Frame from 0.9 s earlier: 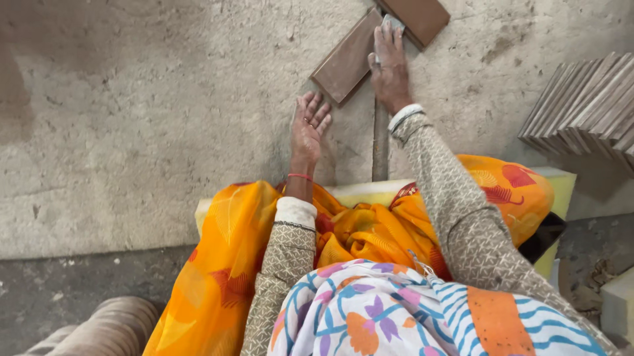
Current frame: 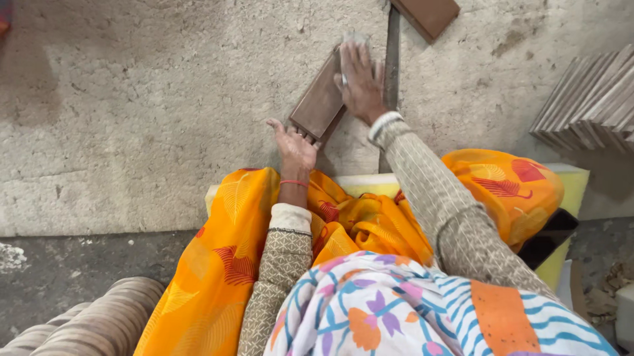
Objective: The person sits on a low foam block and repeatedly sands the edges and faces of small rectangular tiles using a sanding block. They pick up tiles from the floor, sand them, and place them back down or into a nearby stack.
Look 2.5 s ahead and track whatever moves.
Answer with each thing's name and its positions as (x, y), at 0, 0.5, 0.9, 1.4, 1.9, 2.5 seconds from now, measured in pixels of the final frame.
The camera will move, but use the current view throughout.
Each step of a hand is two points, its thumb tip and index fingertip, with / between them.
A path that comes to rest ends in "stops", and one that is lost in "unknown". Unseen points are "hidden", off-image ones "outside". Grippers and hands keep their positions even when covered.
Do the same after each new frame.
pair of brown rectangular tiles: (323, 96) (324, 95) (359, 89) (354, 105) stops
small pale gray sanding block: (355, 44) (344, 40) (354, 66) (387, 58) (385, 48) (373, 64)
left hand: (264, 118)/(297, 114) (291, 105)/(306, 104) (342, 117)/(343, 100) (339, 133)/(345, 107) (342, 130)/(341, 110) (344, 126)/(342, 108)
right hand: (334, 81)/(339, 51) (328, 74)/(331, 41) (357, 101)/(353, 69) (379, 99)/(376, 65) (373, 92)/(371, 57) (379, 100)/(374, 72)

